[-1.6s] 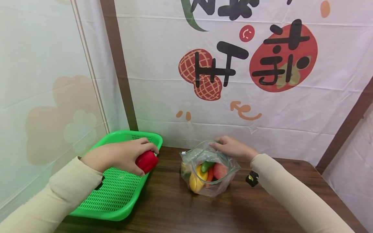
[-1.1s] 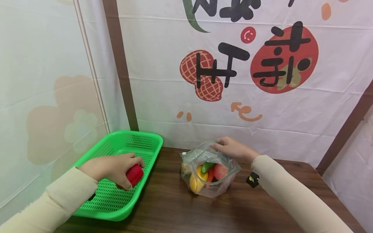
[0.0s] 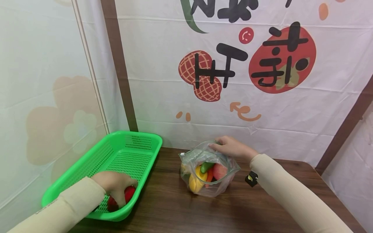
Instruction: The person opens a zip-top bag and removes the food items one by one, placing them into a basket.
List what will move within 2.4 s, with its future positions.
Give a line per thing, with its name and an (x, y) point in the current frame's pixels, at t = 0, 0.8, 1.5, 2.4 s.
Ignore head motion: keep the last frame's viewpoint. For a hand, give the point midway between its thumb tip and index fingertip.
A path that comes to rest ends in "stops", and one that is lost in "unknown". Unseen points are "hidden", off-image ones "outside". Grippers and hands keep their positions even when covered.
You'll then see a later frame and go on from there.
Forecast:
left hand: (121, 197) (133, 180) (164, 160) (209, 155)

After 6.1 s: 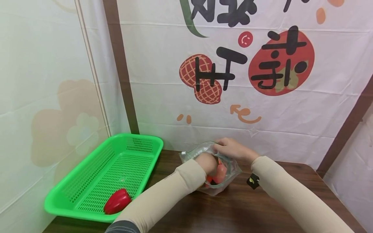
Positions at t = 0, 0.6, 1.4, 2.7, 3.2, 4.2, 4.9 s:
green cucumber: hidden (211, 174) (212, 174) (188, 159) (158, 155) (121, 168) (135, 171)
left hand: (204, 172) (200, 177) (202, 177) (185, 159) (156, 154) (127, 158) (138, 163)

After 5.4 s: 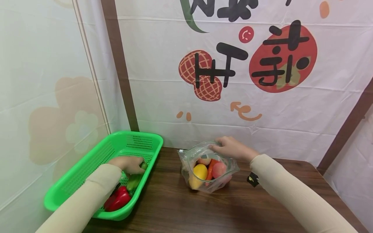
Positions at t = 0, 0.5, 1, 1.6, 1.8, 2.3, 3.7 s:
left hand: (137, 170) (137, 170) (137, 170) (143, 165) (149, 164) (176, 165) (212, 174)

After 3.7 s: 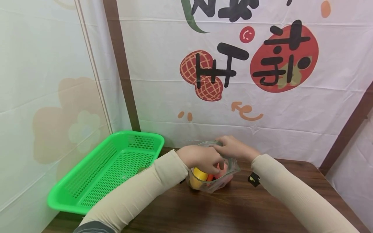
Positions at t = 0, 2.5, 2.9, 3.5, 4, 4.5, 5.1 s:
pink-red apple: (221, 172) hidden hidden hidden (213, 178) (215, 174) (214, 170)

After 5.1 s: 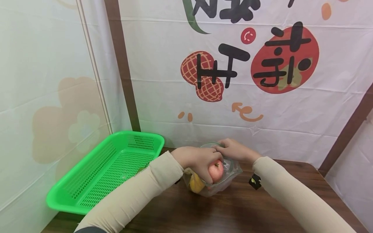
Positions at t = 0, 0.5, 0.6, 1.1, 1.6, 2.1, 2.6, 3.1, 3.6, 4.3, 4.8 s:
pink-red apple: (214, 170) (211, 162) (209, 161) (202, 159) (175, 158) (145, 157) (121, 167) (108, 182) (100, 194) (98, 197) (98, 198)
left hand: (209, 172) (205, 163) (204, 163) (196, 161) (169, 159) (142, 157) (118, 169) (102, 181) (99, 193) (100, 194) (108, 182)

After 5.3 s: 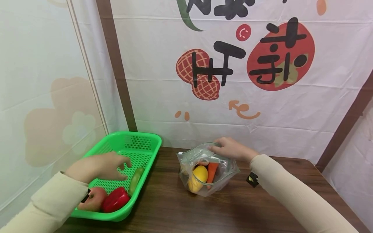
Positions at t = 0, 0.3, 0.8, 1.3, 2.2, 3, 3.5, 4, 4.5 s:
yellow lemon: (200, 174) (200, 174) (200, 174) (200, 174) (200, 174) (200, 174) (204, 175) (208, 175) (212, 176)
left hand: (123, 173) (140, 164) (164, 158) (185, 163) (207, 171) unknown

